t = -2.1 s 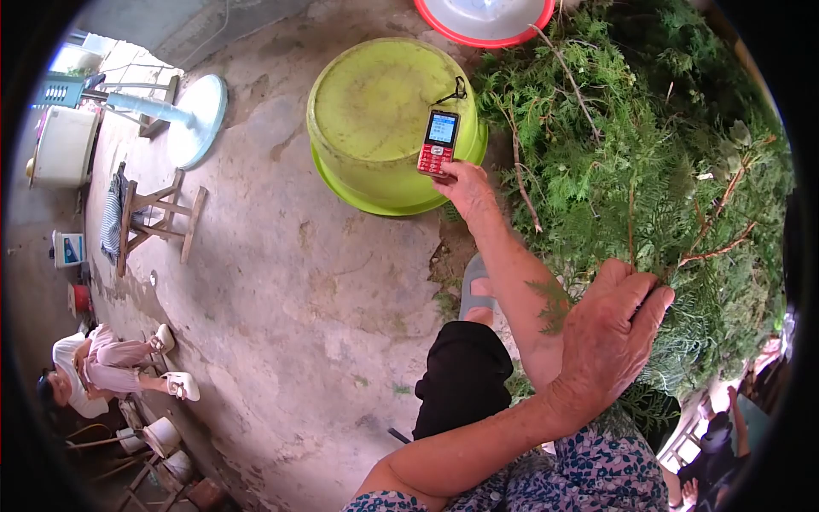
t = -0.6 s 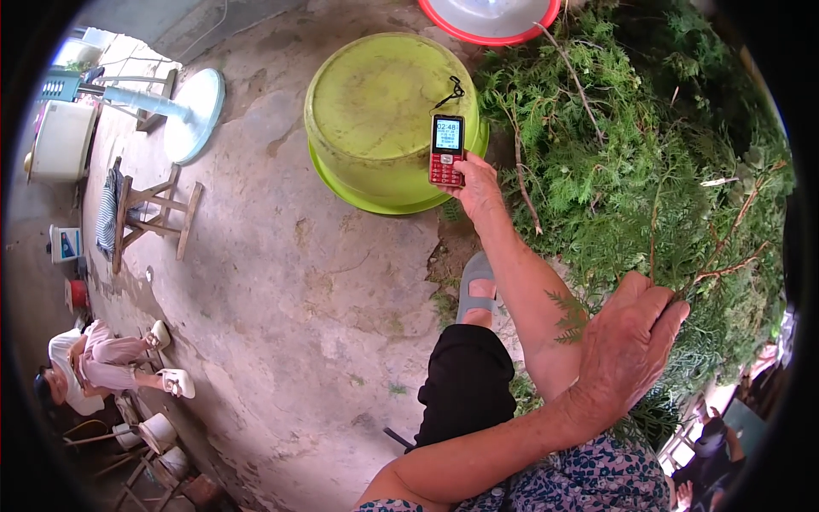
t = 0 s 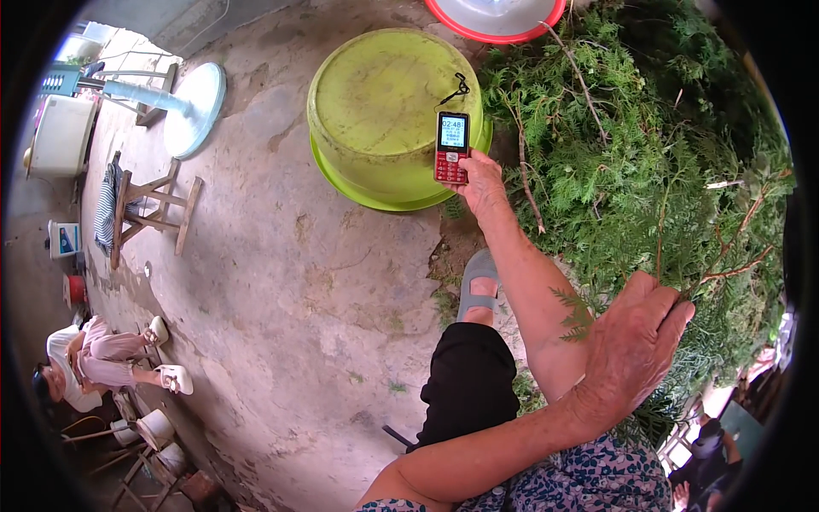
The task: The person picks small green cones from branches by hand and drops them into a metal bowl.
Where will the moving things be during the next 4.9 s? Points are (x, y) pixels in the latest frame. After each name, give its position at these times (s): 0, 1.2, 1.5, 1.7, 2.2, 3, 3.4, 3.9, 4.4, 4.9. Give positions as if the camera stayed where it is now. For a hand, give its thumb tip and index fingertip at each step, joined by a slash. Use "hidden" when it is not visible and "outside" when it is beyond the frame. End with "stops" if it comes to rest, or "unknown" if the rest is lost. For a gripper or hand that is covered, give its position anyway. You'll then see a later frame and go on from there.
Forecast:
red keypad mobile phone: (452, 148) (436, 135) stops
forked cypress branch with orange stem: (681, 273) (678, 268) (669, 247) (682, 251) (710, 409) (653, 494) (648, 489) (645, 488) (631, 498) (630, 492)
small handful of green cones: hidden hidden hidden hidden hidden (677, 495) (660, 487) (657, 490) (653, 493) (649, 497)
left hand: (683, 305)/(672, 300) (682, 304)/(671, 294) (676, 292)/(665, 285) (677, 288)/(668, 279) (682, 429)/(681, 425) (631, 503)/outside (625, 505)/(611, 511) (631, 497)/(617, 508) (615, 508)/outside (612, 501)/outside
right hand: (457, 159)/(452, 146) (445, 145)/(446, 138) (484, 178)/(482, 166) (576, 262)/(570, 248) (695, 431)/(697, 422) (666, 501)/(676, 491) (664, 486)/(668, 482) (657, 498)/(665, 485) (646, 497)/(648, 492) (646, 500)/(653, 490)

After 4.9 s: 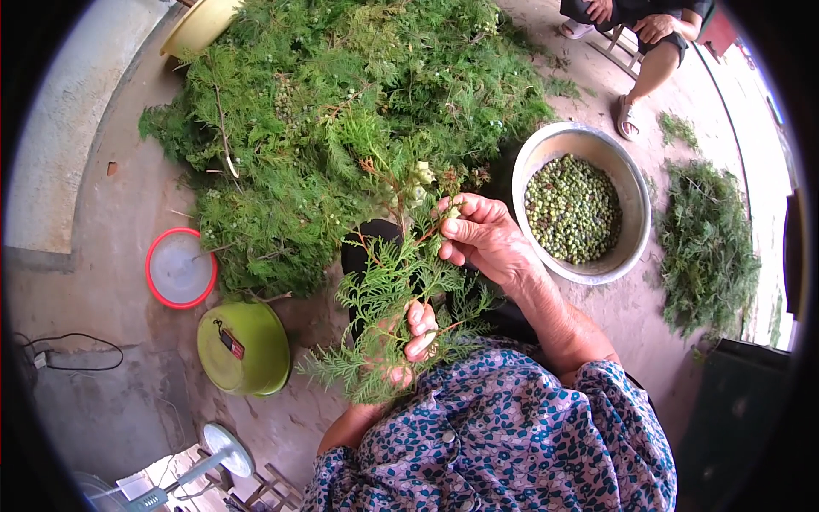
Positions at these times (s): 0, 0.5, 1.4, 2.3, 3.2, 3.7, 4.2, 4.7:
forked cypress branch with orange stem: (404, 271) (393, 268) (377, 267) (378, 263) (372, 270) (405, 253) (394, 247) (385, 258)
small handful of green cones: (452, 212) (460, 216) (436, 223) hidden hidden hidden hidden hidden
left hand: (402, 305)/(412, 323) (388, 301)/(399, 319) (396, 262)/(410, 248) (405, 261)/(406, 257) (388, 259)/(392, 258) (431, 286)/(422, 255) (376, 248)/(365, 231) (372, 227)/(365, 213)
right hand: (450, 220)/(440, 207) (470, 196)/(464, 200) (437, 220)/(428, 216) (440, 237)/(434, 219) (533, 177)/(530, 165) (405, 237)/(400, 233) (397, 241)/(396, 234) (400, 250)/(399, 253)

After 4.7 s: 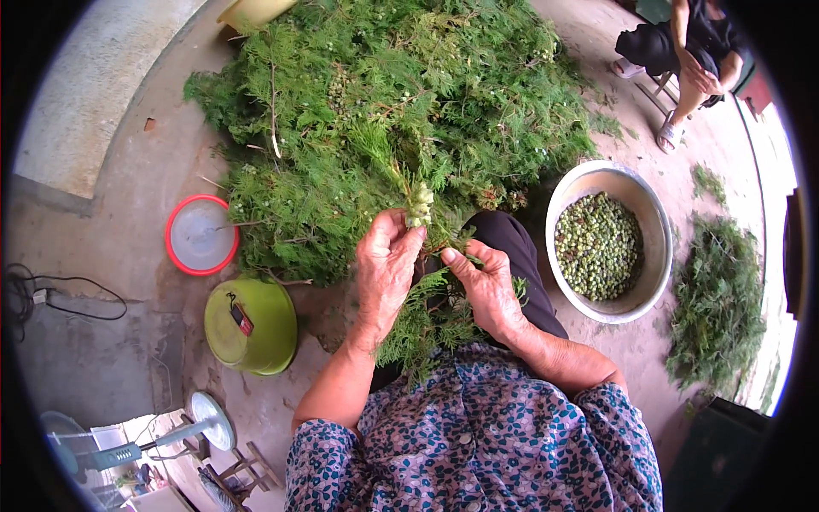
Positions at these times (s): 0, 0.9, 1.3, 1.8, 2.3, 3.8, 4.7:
forked cypress branch with orange stem: (426, 262) (416, 273) (430, 288) (428, 291) (432, 289) (467, 312) (478, 318)
left hand: (420, 230)/(414, 216) (399, 235)/(399, 233) (415, 248)/(410, 243) (409, 251)/(412, 243) (403, 245)/(407, 232) (475, 256)/(484, 254) (493, 261)/(501, 262)
right hand: (442, 257)/(440, 260) (428, 232)/(445, 186) (433, 197)/(437, 194) (502, 158)/(497, 179) (434, 242)/(436, 227) (486, 205)/(485, 220) (503, 212)/(499, 231)

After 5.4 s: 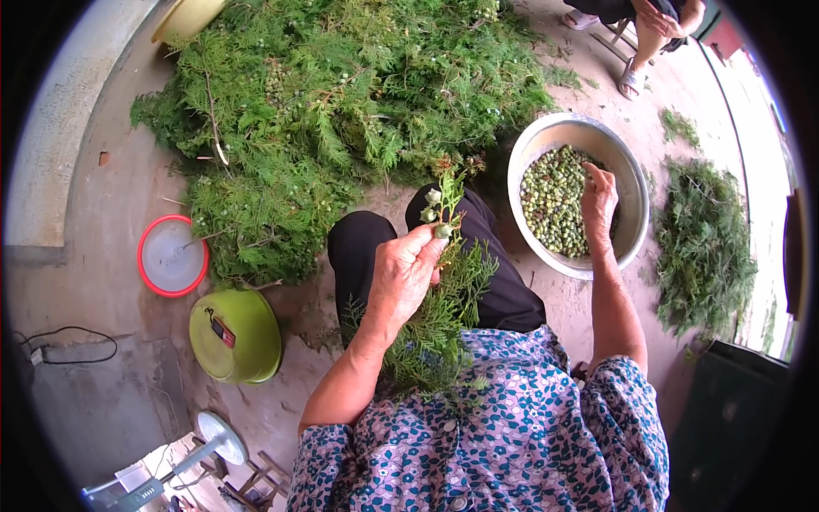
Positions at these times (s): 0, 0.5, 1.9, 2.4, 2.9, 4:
forked cypress branch with orange stem: (439, 294) (431, 297) (397, 305) (396, 306) (390, 307) (264, 288)
small green cone: hidden hidden (410, 231) (463, 176) hidden hidden
left hand: (442, 237)/(450, 231) (444, 243)/(444, 228) (402, 256)/(404, 247) (397, 252)/(403, 240) (390, 253)/(399, 248) (194, 217)/(208, 189)
right hand: (588, 180)/(585, 167) (543, 180)/(541, 162) (436, 203)/(431, 191) (457, 173)/(451, 165) (462, 182)/(453, 185) (362, 309)/(352, 293)

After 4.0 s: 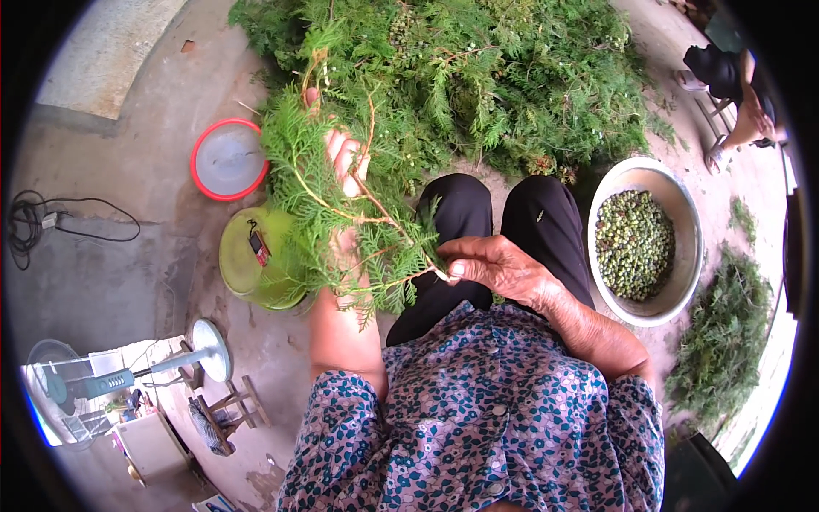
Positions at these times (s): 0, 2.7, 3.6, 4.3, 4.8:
leafy cypress sprig with dark stem: hidden hidden (557, 98) (441, 53) (447, 65)
right hand: (453, 267)/(440, 249) (598, 105)/(592, 106) (597, 101)/(596, 108) (507, 100)/(504, 92) (514, 98)/(517, 84)

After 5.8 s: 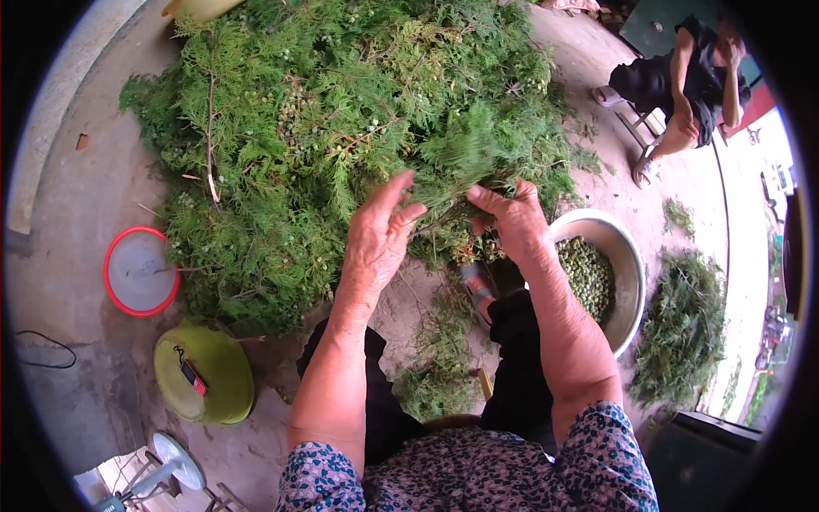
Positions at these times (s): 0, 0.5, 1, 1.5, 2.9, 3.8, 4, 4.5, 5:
leafy cypress sprig with dark stem: (461, 173) (686, 239) hidden hidden hidden hidden hidden hidden hidden
thin cypress sprig with pale cones: hidden hidden hidden (491, 169) (407, 194) (408, 219) (416, 214) (357, 203) (394, 185)
left hand: (429, 210)/(410, 176) (359, 183)/(359, 171) (336, 181)/(342, 174) (346, 183)/(355, 177) (424, 197)/(405, 162) (404, 213)/(404, 200) (399, 205)/(398, 194) (318, 180)/(333, 177) (371, 195)/(377, 175)
right hand: (468, 188)/(476, 191) (697, 268)/(695, 265) (549, 237)/(545, 234) (494, 172)/(495, 163) (455, 188)/(447, 181) (406, 193)/(414, 195) (442, 158)/(442, 165) (399, 204)/(400, 225) (395, 194)/(405, 231)

